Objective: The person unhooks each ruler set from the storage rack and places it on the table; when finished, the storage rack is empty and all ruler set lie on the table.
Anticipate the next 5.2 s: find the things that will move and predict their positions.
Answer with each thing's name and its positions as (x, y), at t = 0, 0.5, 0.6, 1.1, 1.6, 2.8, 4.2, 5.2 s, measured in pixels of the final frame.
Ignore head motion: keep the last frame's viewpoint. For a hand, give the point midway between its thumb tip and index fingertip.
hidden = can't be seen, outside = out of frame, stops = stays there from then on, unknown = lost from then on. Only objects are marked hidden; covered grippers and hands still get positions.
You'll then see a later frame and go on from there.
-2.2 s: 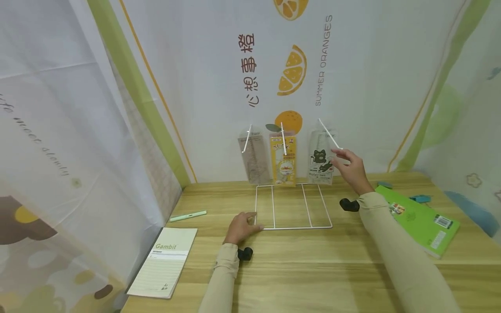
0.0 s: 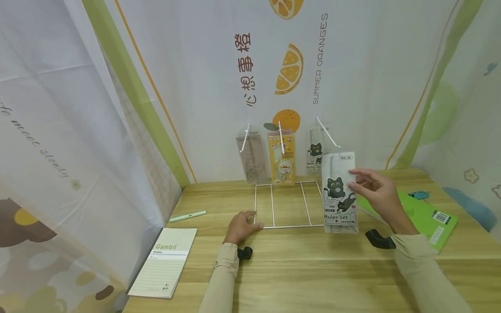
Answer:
black cat ruler set: (340, 192) (347, 199) (350, 207) (366, 254) (374, 273) stops
black cat ruler set: (315, 153) (315, 153) (315, 153) (315, 153) (315, 153) (315, 153) (312, 152) (321, 168)
right hand: (352, 179) (360, 185) (361, 192) (368, 233) (378, 252) (373, 219) (322, 143) (331, 157)

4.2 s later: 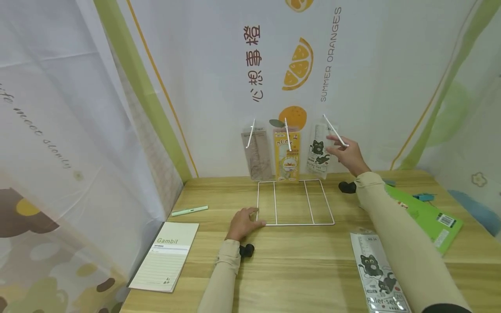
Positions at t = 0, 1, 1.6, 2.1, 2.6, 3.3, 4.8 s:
black cat ruler set: (319, 151) (328, 168) (338, 182) (344, 191) (352, 196) (343, 261) (340, 273)
right hand: (328, 142) (337, 156) (348, 172) (356, 180) (365, 183) (347, 242) (343, 257)

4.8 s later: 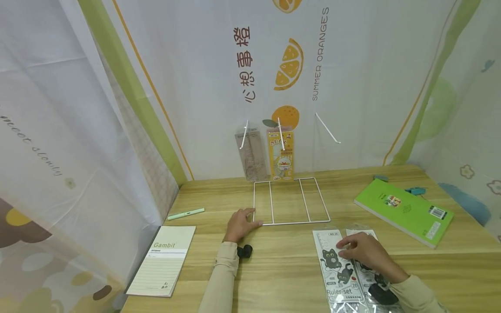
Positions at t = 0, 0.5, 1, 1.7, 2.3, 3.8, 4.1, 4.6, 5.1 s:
yellow duck ruler set: (281, 155) (281, 155) (281, 155) (280, 160) (283, 165) (287, 193) (287, 193) (293, 220) (307, 264)
right hand: (339, 253) (328, 206) (292, 161) (284, 152) (287, 156) (294, 183) (295, 184) (300, 205) (307, 241)

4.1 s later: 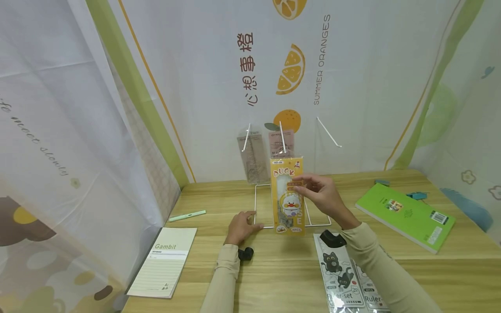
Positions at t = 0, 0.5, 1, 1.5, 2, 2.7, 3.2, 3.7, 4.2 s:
yellow duck ruler set: (288, 196) (294, 222) (307, 267) (305, 276) stops
pink ruler set: (282, 144) (282, 144) (282, 144) (282, 144) (282, 144) (282, 144) (282, 144) (280, 154) (281, 158)
right hand: (296, 187) (300, 208) (307, 244) (305, 255) (305, 256) (306, 199) (295, 162) (286, 148) (286, 147)

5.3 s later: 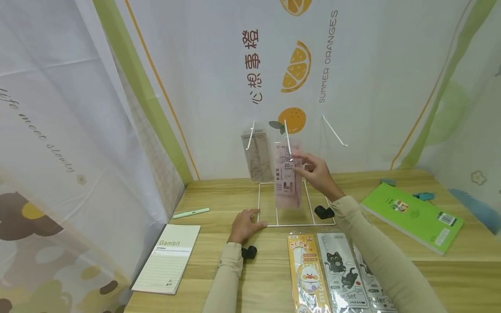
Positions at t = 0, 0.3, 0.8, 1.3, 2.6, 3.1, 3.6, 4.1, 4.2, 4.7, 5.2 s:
pink ruler set: (288, 176) (289, 181) (290, 192) (291, 197) (274, 271) stops
left hand: (263, 219) (263, 219) (262, 219) (262, 219) (262, 218) (262, 219) (262, 219) (262, 218) (262, 217) (248, 174) (249, 157)
right hand: (294, 162) (295, 167) (298, 177) (300, 182) (275, 255) (295, 228) (331, 216) stops

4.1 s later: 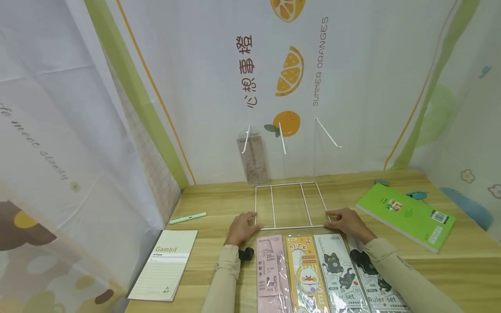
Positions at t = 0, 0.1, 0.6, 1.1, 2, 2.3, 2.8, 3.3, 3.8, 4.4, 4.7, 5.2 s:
translucent grey-pink ruler set: (254, 161) (254, 161) (254, 161) (254, 161) (256, 169) (255, 175) (250, 186) (245, 194) (245, 198) (238, 271) (238, 275) (239, 277)
left hand: (259, 221) (259, 220) (245, 177) (245, 160) (250, 155) (248, 159) (244, 170) (240, 181) (238, 185) (237, 248) (237, 256) (238, 257)

